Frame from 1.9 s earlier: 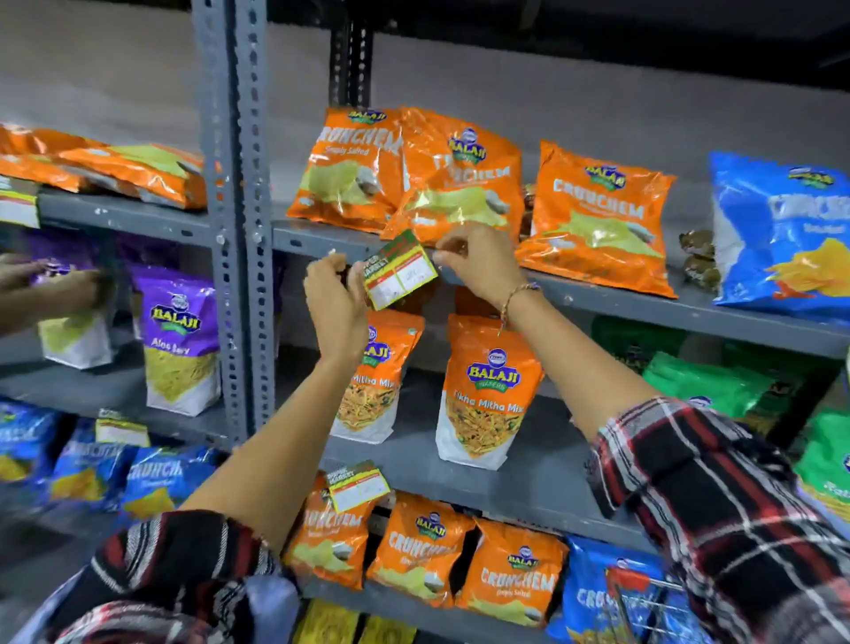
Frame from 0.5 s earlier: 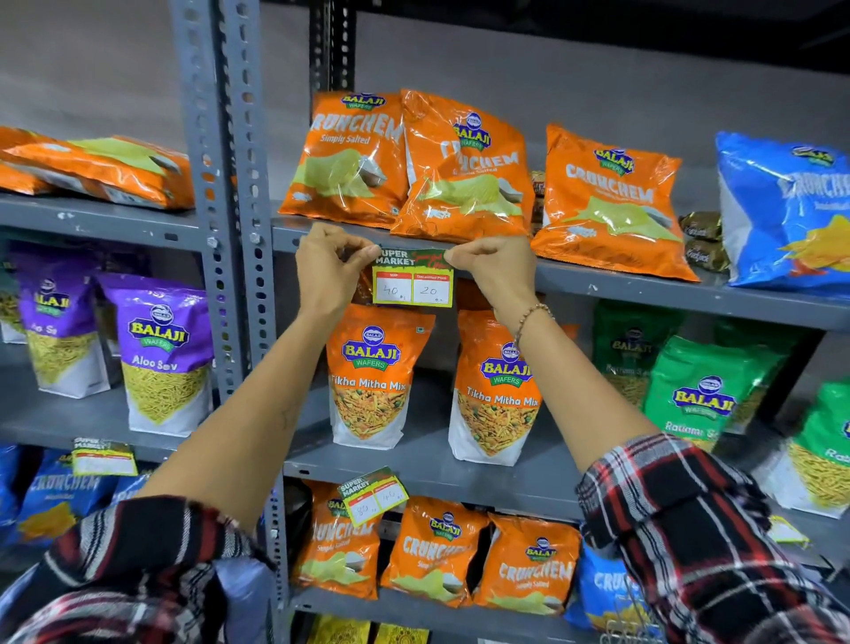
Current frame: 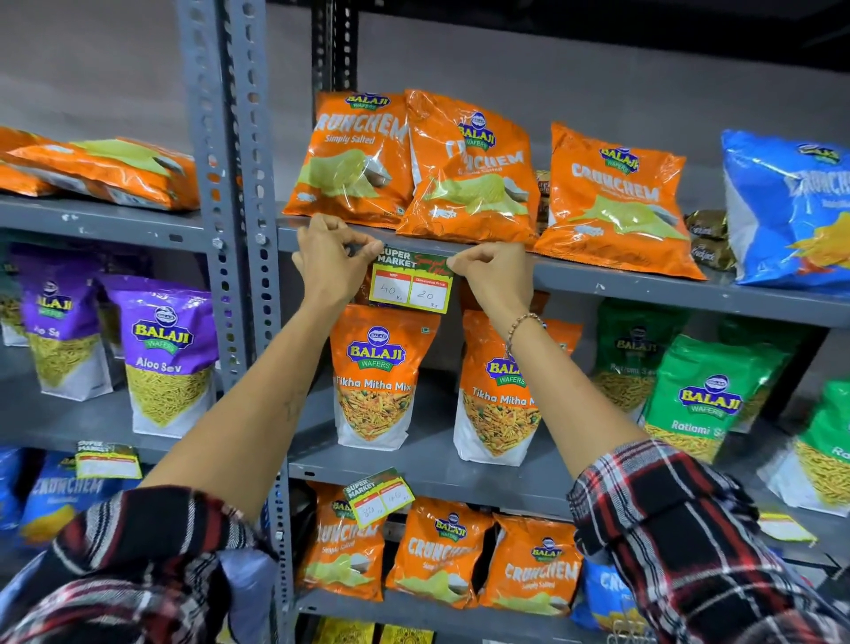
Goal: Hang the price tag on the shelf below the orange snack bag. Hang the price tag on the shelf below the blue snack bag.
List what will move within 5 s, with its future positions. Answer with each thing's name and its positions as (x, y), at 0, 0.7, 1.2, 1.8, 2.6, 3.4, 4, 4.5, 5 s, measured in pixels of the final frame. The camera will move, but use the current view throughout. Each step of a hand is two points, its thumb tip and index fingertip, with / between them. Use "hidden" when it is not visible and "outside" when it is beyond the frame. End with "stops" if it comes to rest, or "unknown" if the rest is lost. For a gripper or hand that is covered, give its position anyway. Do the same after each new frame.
left hand: (380, 238)/(368, 241) (375, 237)/(365, 240) (378, 239)/(365, 240) (372, 246)/(362, 224) (829, 286)/(831, 279) outside outside (849, 290)/(836, 295) outside/(844, 302)
right hand: (450, 254)/(451, 260) (450, 251)/(449, 257) (450, 248)/(461, 250) (453, 245)/(480, 242) outside outside outside outside outside

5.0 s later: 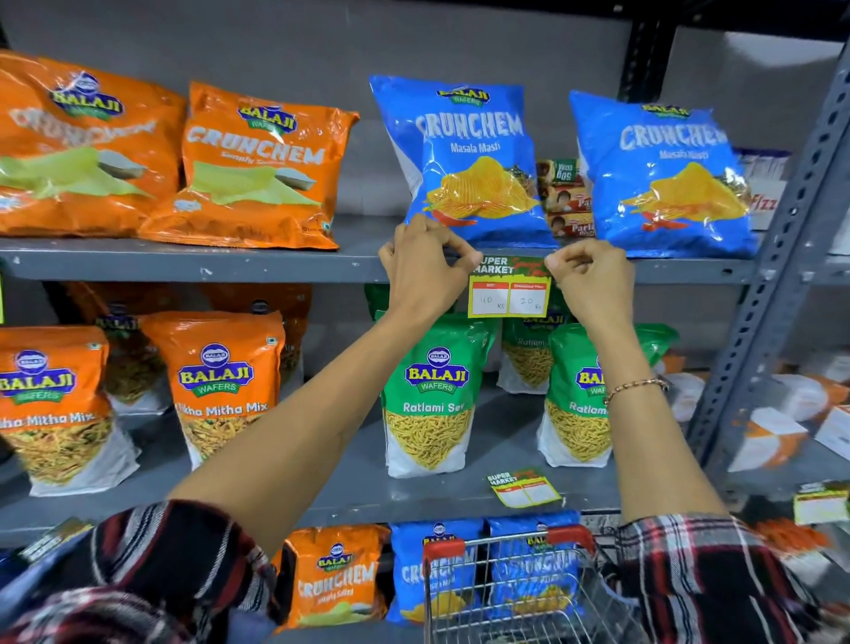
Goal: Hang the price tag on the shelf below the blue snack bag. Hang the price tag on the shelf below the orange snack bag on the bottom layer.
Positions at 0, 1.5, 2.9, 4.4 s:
green and yellow price tag: (50, 542) (50, 542) (50, 542) (19, 560)
left hand: (480, 253)/(472, 255) (487, 256)/(468, 233) outside (5, 537)/(6, 541)
right hand: (548, 255)/(550, 260) (537, 253)/(576, 265) (88, 519)/(90, 519) (74, 535)/(84, 541)

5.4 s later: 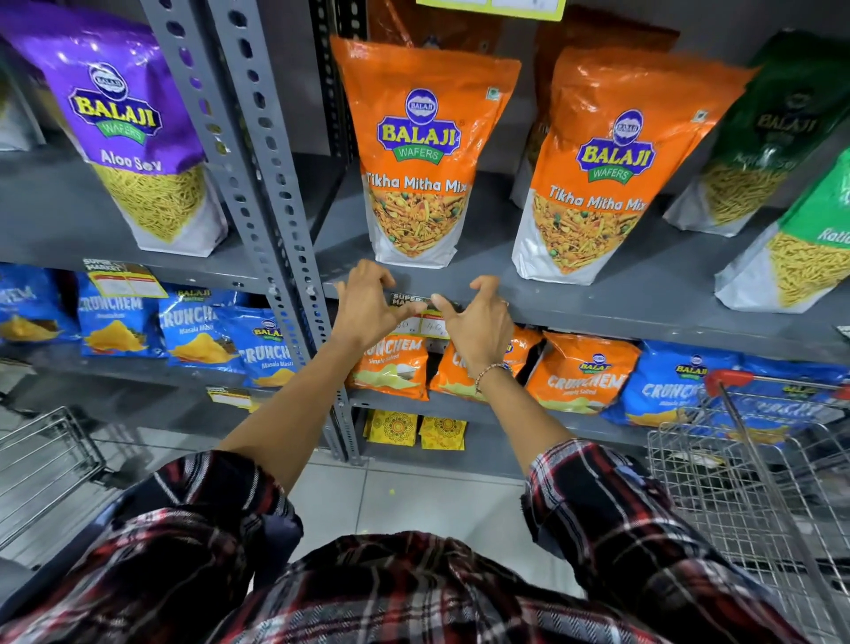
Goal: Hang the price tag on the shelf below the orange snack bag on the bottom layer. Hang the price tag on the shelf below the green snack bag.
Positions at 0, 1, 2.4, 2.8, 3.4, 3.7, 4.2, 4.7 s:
green and yellow price tag: (422, 316) (402, 325) stops
left hand: (422, 305)/(388, 289) (540, 276)/(528, 282) (849, 325)/(841, 325) outside (847, 354)/(844, 357) outside outside (843, 348)/outside
right hand: (434, 293)/(475, 287) (574, 306)/(581, 306) outside outside outside outside outside outside

